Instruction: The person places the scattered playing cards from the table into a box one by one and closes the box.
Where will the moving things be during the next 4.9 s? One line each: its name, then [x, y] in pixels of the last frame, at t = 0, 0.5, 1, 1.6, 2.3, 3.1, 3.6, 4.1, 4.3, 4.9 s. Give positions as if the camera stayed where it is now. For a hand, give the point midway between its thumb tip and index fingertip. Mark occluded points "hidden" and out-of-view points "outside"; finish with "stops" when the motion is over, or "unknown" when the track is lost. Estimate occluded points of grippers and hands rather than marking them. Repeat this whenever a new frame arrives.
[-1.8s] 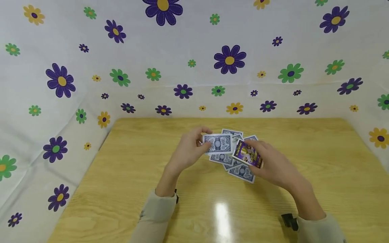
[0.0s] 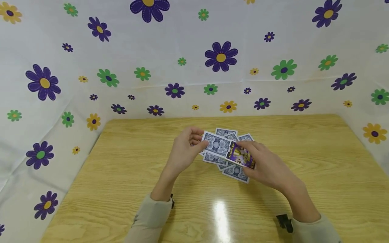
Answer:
purple playing card box: [241, 156] [241, 156] [241, 156] [243, 155] [243, 155] [243, 154] [244, 154] [244, 155] [244, 155] [248, 152]
blue-backed playing card: [217, 145] [220, 146] [223, 146] [233, 150] [234, 149] hidden hidden hidden hidden hidden
left hand: [199, 137] [203, 138] [206, 139] [211, 141] [214, 147] [222, 155] [218, 151] [201, 142] [196, 141] [184, 141]

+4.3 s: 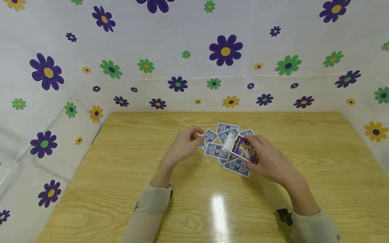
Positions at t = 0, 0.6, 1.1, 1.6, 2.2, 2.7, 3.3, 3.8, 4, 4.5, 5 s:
purple playing card box: [245, 149] [249, 147] [251, 147] [251, 145] [253, 145] [252, 145] [253, 146] [252, 147] [251, 147] [249, 148] [248, 149]
blue-backed playing card: [194, 142] [194, 142] [194, 142] [194, 142] [194, 141] [194, 140] [192, 138] [189, 141] [191, 138] [205, 145] [215, 138]
left hand: [198, 135] [186, 135] [186, 138] [184, 140] [183, 140] [183, 140] [180, 139] [179, 136] [181, 133] [191, 132] [200, 136]
right hand: [236, 148] [241, 146] [242, 146] [243, 145] [244, 144] [244, 144] [244, 144] [244, 145] [243, 145] [242, 147] [240, 148]

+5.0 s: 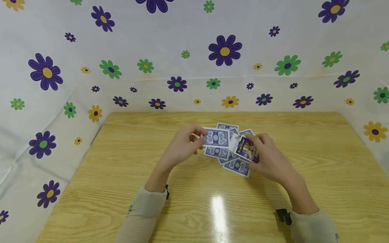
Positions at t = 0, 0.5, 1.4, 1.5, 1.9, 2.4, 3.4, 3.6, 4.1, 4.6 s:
blue-backed playing card: [215, 138] [219, 140] [221, 142] [222, 144] [224, 145] [225, 145] [235, 148] [236, 148] [239, 149] [243, 151]
left hand: [199, 136] [203, 140] [204, 136] [204, 137] [206, 137] [207, 138] [216, 147] [217, 148] [220, 150] [221, 150]

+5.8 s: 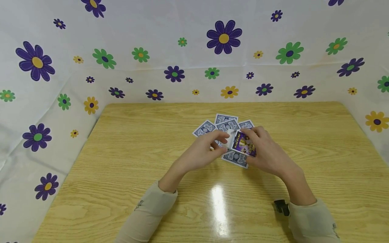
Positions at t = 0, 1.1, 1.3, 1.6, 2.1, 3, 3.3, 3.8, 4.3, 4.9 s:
purple playing card box: [245, 143] [254, 139] [254, 139] [254, 139] [254, 140] [250, 142] [249, 143] [247, 144] [245, 145] [244, 145]
blue-backed playing card: [216, 144] [216, 144] [216, 144] [217, 143] [216, 143] [202, 148] [205, 147] [213, 137] [214, 136] [216, 139]
left hand: [220, 142] [209, 138] [212, 138] [209, 138] [208, 140] [197, 137] [197, 135] [199, 135] [202, 135] [202, 133]
right hand: [236, 143] [244, 139] [245, 139] [245, 139] [245, 139] [241, 140] [239, 141] [238, 142] [236, 144] [235, 144]

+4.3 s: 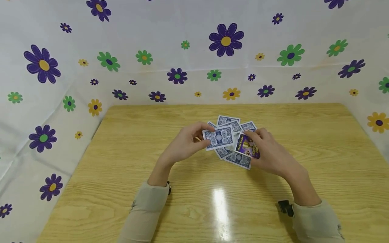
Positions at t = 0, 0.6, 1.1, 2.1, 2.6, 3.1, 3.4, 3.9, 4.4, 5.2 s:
blue-backed playing card: [218, 137] [219, 140] [219, 140] [219, 141] [220, 142] [221, 142] [222, 142] [223, 142] [226, 143] [232, 144]

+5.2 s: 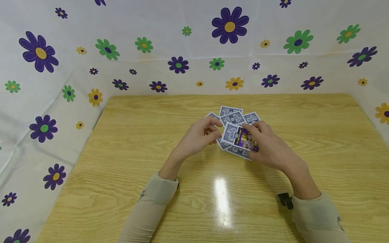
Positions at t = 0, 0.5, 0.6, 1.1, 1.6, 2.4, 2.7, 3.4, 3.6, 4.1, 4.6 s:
purple playing card box: [246, 139] [247, 139] [247, 139] [246, 139] [246, 139] [247, 139] [246, 139] [249, 138] [250, 137] [254, 134] [261, 131]
blue-backed playing card: [235, 135] [236, 135] [238, 136] [240, 137] [243, 138] hidden hidden hidden hidden hidden hidden
left hand: [213, 130] [216, 134] [217, 135] [221, 136] [223, 138] [227, 141] [226, 139] [218, 135] [215, 136] [217, 135] [215, 139]
right hand: [237, 138] [237, 138] [237, 138] [238, 138] [237, 138] [238, 138] [238, 138] [240, 137] [240, 136] [245, 133] [252, 131]

